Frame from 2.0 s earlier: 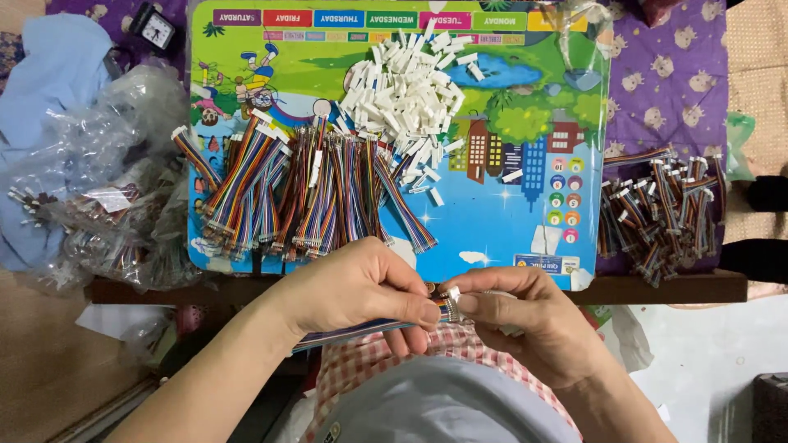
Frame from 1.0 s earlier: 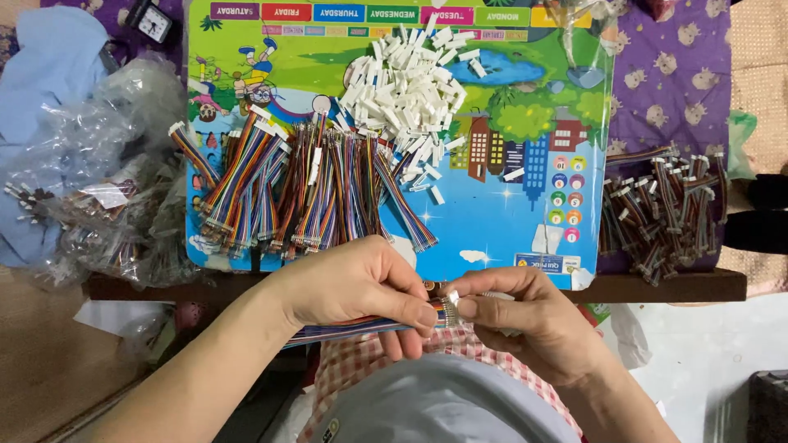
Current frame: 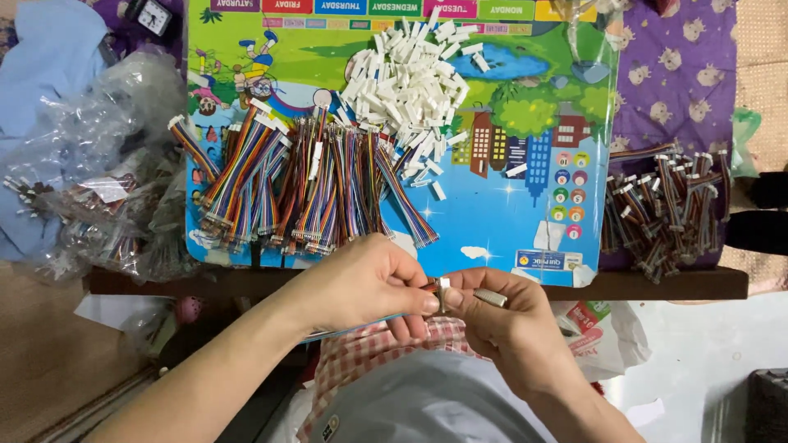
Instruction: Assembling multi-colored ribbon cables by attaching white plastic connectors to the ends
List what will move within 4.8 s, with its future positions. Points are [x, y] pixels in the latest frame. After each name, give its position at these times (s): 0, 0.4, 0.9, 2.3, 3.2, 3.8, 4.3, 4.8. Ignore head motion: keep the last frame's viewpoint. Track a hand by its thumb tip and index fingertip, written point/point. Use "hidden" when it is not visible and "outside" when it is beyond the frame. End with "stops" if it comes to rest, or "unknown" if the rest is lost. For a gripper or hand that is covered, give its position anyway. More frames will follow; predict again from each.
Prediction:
rainbow ribbon cable: [363, 322] [363, 317] [371, 305] [255, 170] stops
rainbow ribbon cable: [405, 201] [405, 201] [405, 201] [402, 207] [428, 205] [408, 318] [397, 324] [397, 306]
left hand: [437, 306]/[417, 325] [425, 316]/[412, 340] [437, 296]/[414, 320] [390, 236]/[394, 230] [448, 265]/[456, 265] [458, 268]/[424, 300] [447, 278]/[446, 294] [440, 268]/[440, 291]
right hand: [448, 294]/[445, 294] [440, 307]/[437, 308] [447, 285]/[447, 288] [418, 242]/[430, 241] [435, 287]/[460, 319] [458, 241]/[436, 255] [449, 245]/[466, 293] [462, 235]/[473, 289]

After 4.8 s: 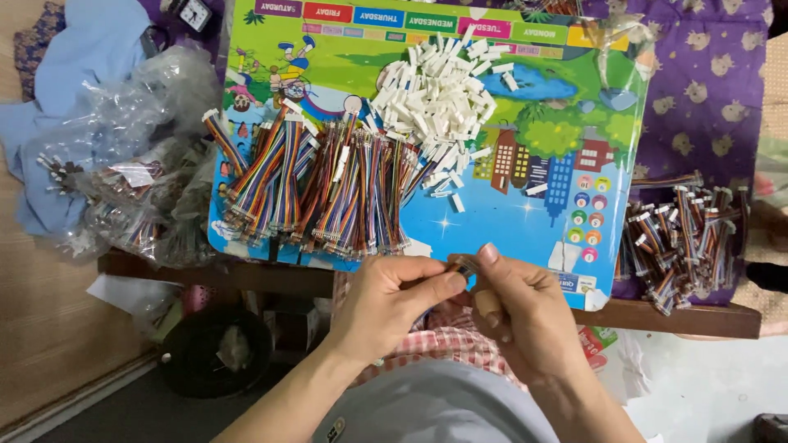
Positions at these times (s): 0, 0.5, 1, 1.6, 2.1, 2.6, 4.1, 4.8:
rainbow ribbon cable: [416, 313] [411, 310] [414, 309] [392, 331] [386, 324] [382, 323] [373, 309] [265, 163]
white plastic connector: hidden hidden hidden [474, 301] [472, 306] [467, 307] [443, 290] [308, 130]
handful of white connectors: hidden [485, 290] [501, 297] hidden hidden [512, 301] [487, 299] hidden
left hand: [462, 280]/[459, 301] [455, 279]/[457, 292] [455, 282]/[459, 290] [452, 321]/[449, 338] [453, 317]/[448, 332] [448, 321]/[434, 334] [430, 302]/[396, 316] [408, 252]/[375, 246]
right hand: [484, 249]/[491, 303] [477, 255]/[451, 265] [490, 279]/[454, 258] [480, 305]/[465, 292] [478, 312]/[468, 297] [472, 310]/[463, 306] [447, 293]/[444, 291] [451, 269]/[431, 285]

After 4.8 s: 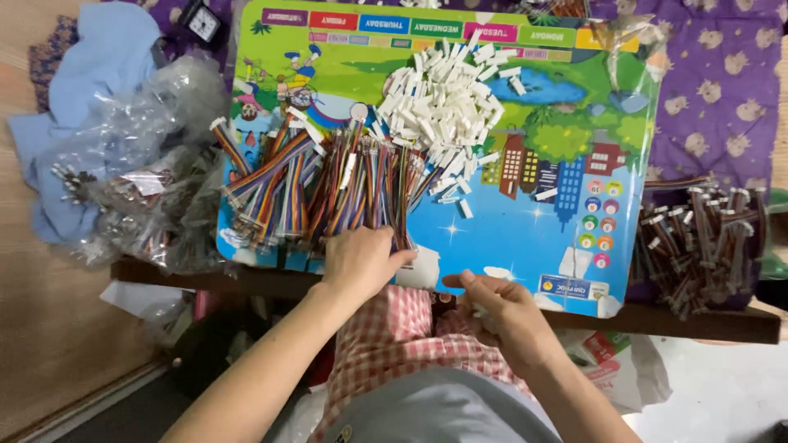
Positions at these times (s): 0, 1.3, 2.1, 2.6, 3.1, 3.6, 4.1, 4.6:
rainbow ribbon cable: hidden [427, 227] [446, 351] [439, 361] [437, 366] [420, 342] [428, 370] [424, 360]
handful of white connectors: hidden [504, 314] hidden hidden hidden [511, 302] [512, 313] [505, 330]
left hand: [418, 255]/[384, 248] [472, 287]/[479, 280] [504, 298]/[492, 320] [496, 314]/[490, 326] [498, 318]/[492, 335] [469, 295]/[472, 315] [484, 344]/[482, 361] [479, 335]/[478, 354]
right hand: [462, 273]/[441, 288] [452, 304]/[464, 334] [528, 267]/[559, 329] [507, 273]/[545, 329] [493, 281]/[520, 339] [533, 284]/[477, 254] [507, 279]/[487, 283] [490, 290]/[491, 302]

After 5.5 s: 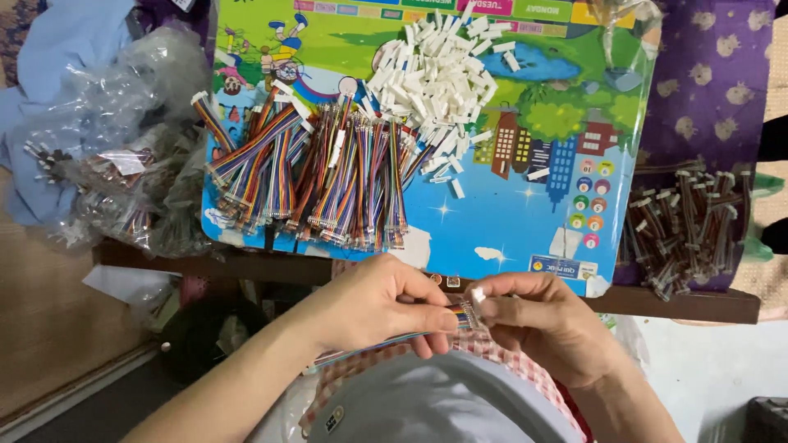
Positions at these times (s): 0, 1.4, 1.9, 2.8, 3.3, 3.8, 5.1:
rainbow ribbon cable: [388, 340] [388, 323] [391, 320] [404, 305] [386, 295] [266, 144] [266, 144]
white plastic connector: [477, 299] [477, 308] [478, 304] [476, 286] [454, 276] [315, 109] [315, 109]
left hand: [459, 322]/[450, 342] [461, 321]/[442, 337] [462, 317]/[443, 333] [462, 297]/[446, 324] [440, 288]/[415, 305] [427, 220]/[386, 218] [488, 264]/[478, 287]
right hand: [483, 305]/[474, 298] [483, 310]/[470, 302] [485, 306]/[476, 303] [472, 294]/[468, 292] [454, 282]/[451, 284] [451, 259]/[439, 275] [490, 247]/[464, 254]

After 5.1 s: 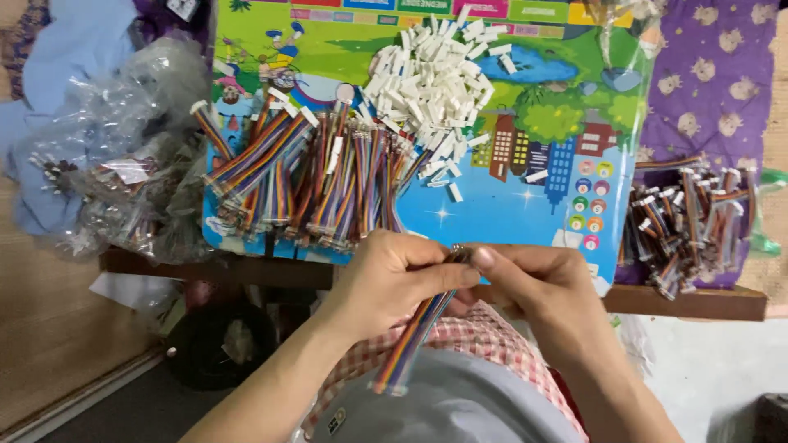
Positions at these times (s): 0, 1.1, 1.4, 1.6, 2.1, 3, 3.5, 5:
rainbow ribbon cable: [419, 326] [391, 346] [393, 336] [384, 330] [384, 354] [361, 342] [359, 337] [361, 335]
white plastic connector: hidden hidden hidden hidden [462, 303] [457, 319] [455, 317] [460, 328]
handful of white connectors: hidden hidden hidden [477, 299] hidden hidden [494, 310] [497, 319]
left hand: [476, 272]/[467, 294] [460, 302]/[460, 316] [441, 291]/[447, 305] [432, 290]/[440, 301] [441, 338]/[439, 357] [432, 335]/[424, 352] [435, 334]/[417, 352] [438, 339]/[421, 354]
right hand: [479, 254]/[454, 260] [456, 275]/[493, 331] [476, 256]/[496, 324] [470, 292]/[448, 253] [458, 304]/[453, 298] [467, 322]/[451, 306] [464, 325]/[449, 305] [471, 329]/[460, 316]

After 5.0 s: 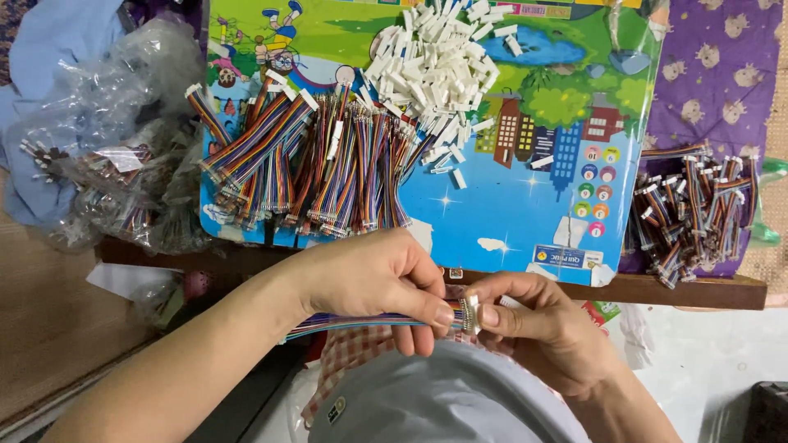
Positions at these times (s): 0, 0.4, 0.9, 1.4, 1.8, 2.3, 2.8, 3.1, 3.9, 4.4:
rainbow ribbon cable: [372, 320] [375, 323] [377, 318] [375, 330] [405, 298] [400, 288] [363, 274] [339, 265] [260, 138] [251, 130]
white plastic connector: [472, 313] [469, 301] [467, 300] [464, 307] [484, 277] [471, 256] [423, 241] [396, 225] [299, 82] [290, 87]
handful of white connectors: [510, 304] [523, 302] [518, 307] [512, 312] [523, 290] hidden hidden hidden hidden hidden
left hand: [452, 323]/[434, 338] [453, 318]/[430, 335] [451, 314]/[428, 331] [443, 313]/[430, 337] [464, 269]/[452, 286] [447, 252]/[406, 274] [409, 246]/[405, 281] [388, 262]/[369, 291] [298, 135]/[288, 107] [411, 218]/[412, 223]
right hand: [483, 314]/[471, 301] [474, 304]/[468, 297] [469, 299]/[462, 303] [458, 312]/[454, 309] [471, 285]/[476, 289] [461, 269]/[458, 269] [423, 258]/[420, 259] [404, 245]/[404, 244] [396, 233]/[409, 239] [429, 226]/[431, 280]

